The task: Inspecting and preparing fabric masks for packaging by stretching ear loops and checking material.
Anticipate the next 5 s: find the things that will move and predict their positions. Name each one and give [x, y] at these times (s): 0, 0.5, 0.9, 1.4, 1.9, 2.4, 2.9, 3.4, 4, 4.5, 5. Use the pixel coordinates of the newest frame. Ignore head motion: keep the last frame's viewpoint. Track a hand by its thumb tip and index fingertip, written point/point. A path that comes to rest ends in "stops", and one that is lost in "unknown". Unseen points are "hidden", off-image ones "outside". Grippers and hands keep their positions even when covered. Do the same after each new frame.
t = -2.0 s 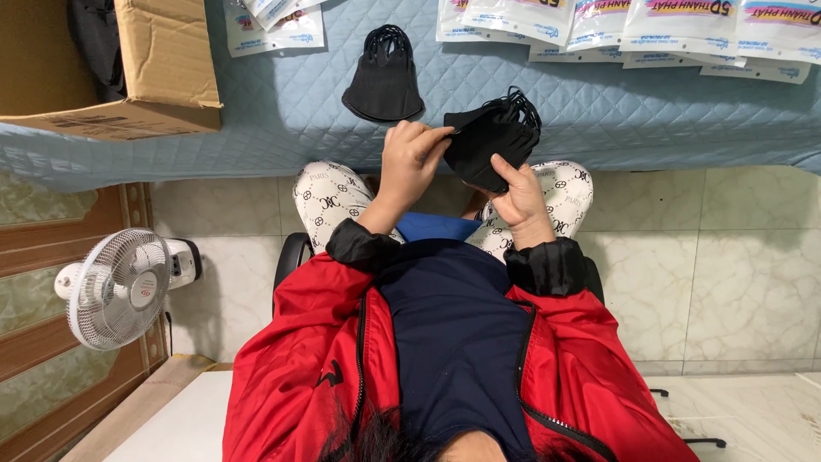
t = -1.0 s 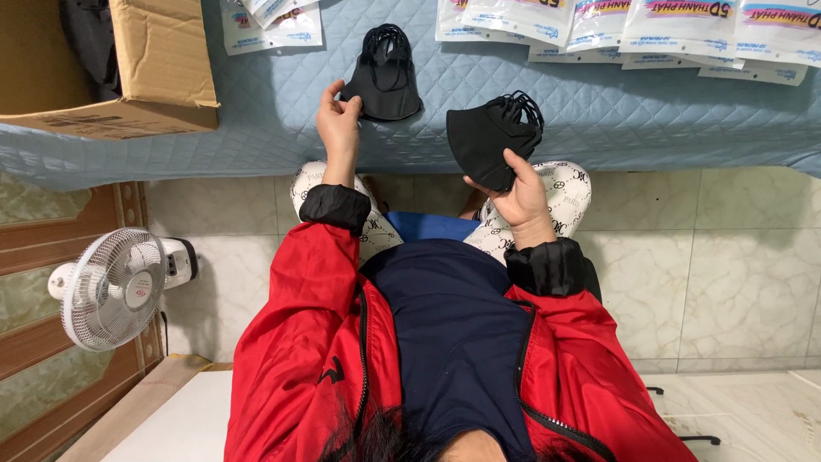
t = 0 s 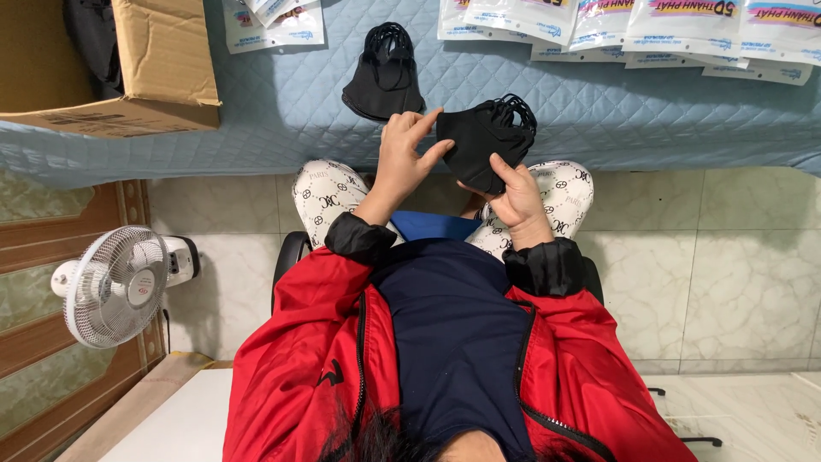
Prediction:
black fabric mask: [482, 145] [485, 133] [392, 62] [386, 87] [387, 85] [387, 85] [387, 85] hidden hidden hidden hidden
black fabric mask: hidden hidden [492, 145] [488, 145] [484, 145] [485, 146] [486, 124] [389, 64] [385, 85] stops
left hand: [451, 141]/[441, 110] [445, 135]/[447, 128] [363, 77]/[359, 72] [358, 92]/[344, 76] [400, 103]/[394, 81] [458, 146]/[446, 105] [451, 137]/[454, 131] [356, 85]/[351, 79] [356, 94]/[349, 79] [406, 108]/[405, 89] [450, 136]/[448, 118]
right hand: [492, 155]/[484, 141] [494, 154]/[485, 144] [508, 150]/[489, 137] [515, 146]/[488, 134] [506, 149]/[484, 137] [504, 144]/[485, 145] [503, 147]/[489, 145] [508, 149]/[489, 139] [510, 150]/[487, 135] [500, 152]/[477, 145] [498, 152]/[481, 146]

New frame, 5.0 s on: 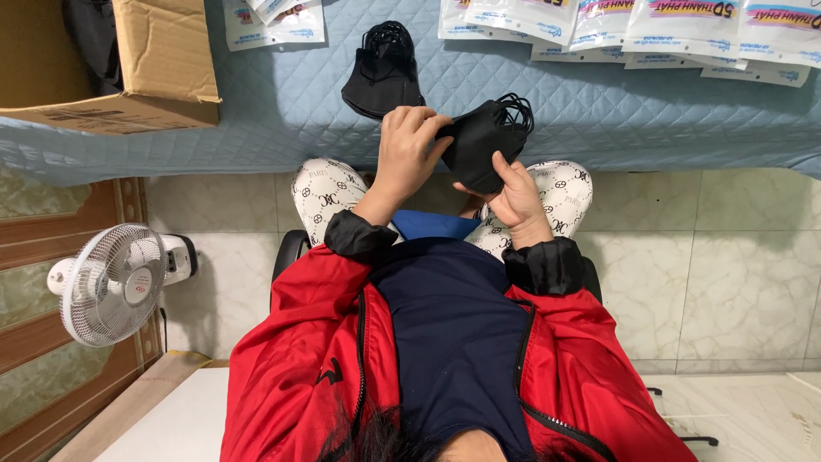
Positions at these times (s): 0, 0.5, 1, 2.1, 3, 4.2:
black fabric mask: [481, 140] [470, 123] [384, 81] [383, 84] [383, 84] hidden
black fabric mask: hidden hidden [484, 142] [478, 145] [475, 133] [385, 85]
left hand: [449, 136]/[447, 118] [425, 113]/[422, 104] [350, 91]/[344, 89] [450, 140]/[444, 103] [441, 140]/[437, 141] [355, 89]/[352, 72]

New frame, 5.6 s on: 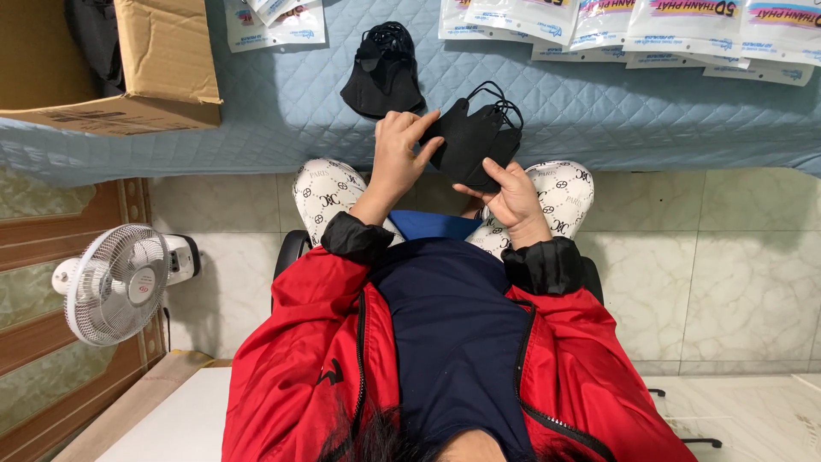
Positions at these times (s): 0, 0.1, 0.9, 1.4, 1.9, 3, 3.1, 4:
bunch of black masks: [476, 145] [473, 145] [479, 145] [478, 144] [471, 143] [471, 159] [470, 159] [478, 167]
black fabric mask: [471, 141] [468, 141] [387, 83] stops
black fabric mask: hidden hidden [478, 146] [476, 145] [470, 143] [469, 160] [467, 160] [444, 123]
left hand: [442, 137]/[437, 112] [438, 135]/[438, 117] [353, 84]/[348, 70] [397, 98]/[396, 73] [417, 90]/[397, 48] [443, 155]/[439, 133] [443, 154]/[439, 134] [406, 111]/[409, 98]
right hand: [484, 160]/[476, 150] [486, 157]/[476, 147] [508, 148]/[486, 136] [506, 148]/[485, 136] [496, 148]/[481, 132] [488, 161]/[478, 153] [487, 162]/[477, 154] [497, 157]/[486, 154]

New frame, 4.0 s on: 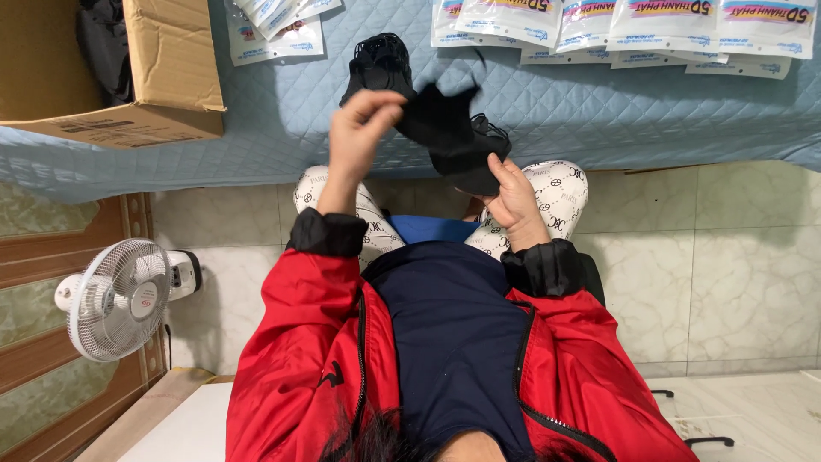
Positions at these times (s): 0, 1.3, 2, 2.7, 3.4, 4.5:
stack of black masks: [378, 69] [378, 69] [378, 69] [378, 69] [390, 67] [400, 179]
bunch of black masks: [472, 163] [463, 156] [464, 161] [388, 92] hidden hidden
black fabric mask: [436, 118] [380, 91] [380, 91] hidden hidden hidden
left hand: [400, 108]/[402, 95] [409, 126]/[404, 116] [436, 155]/[439, 145] [366, 94]/[341, 74] [383, 99]/[376, 55] [428, 166]/[398, 108]
right hand: [489, 152]/[479, 150] [484, 150]/[475, 150] [483, 152]/[477, 155] [443, 121]/[450, 97] [398, 98]/[412, 62] [413, 153]/[422, 147]

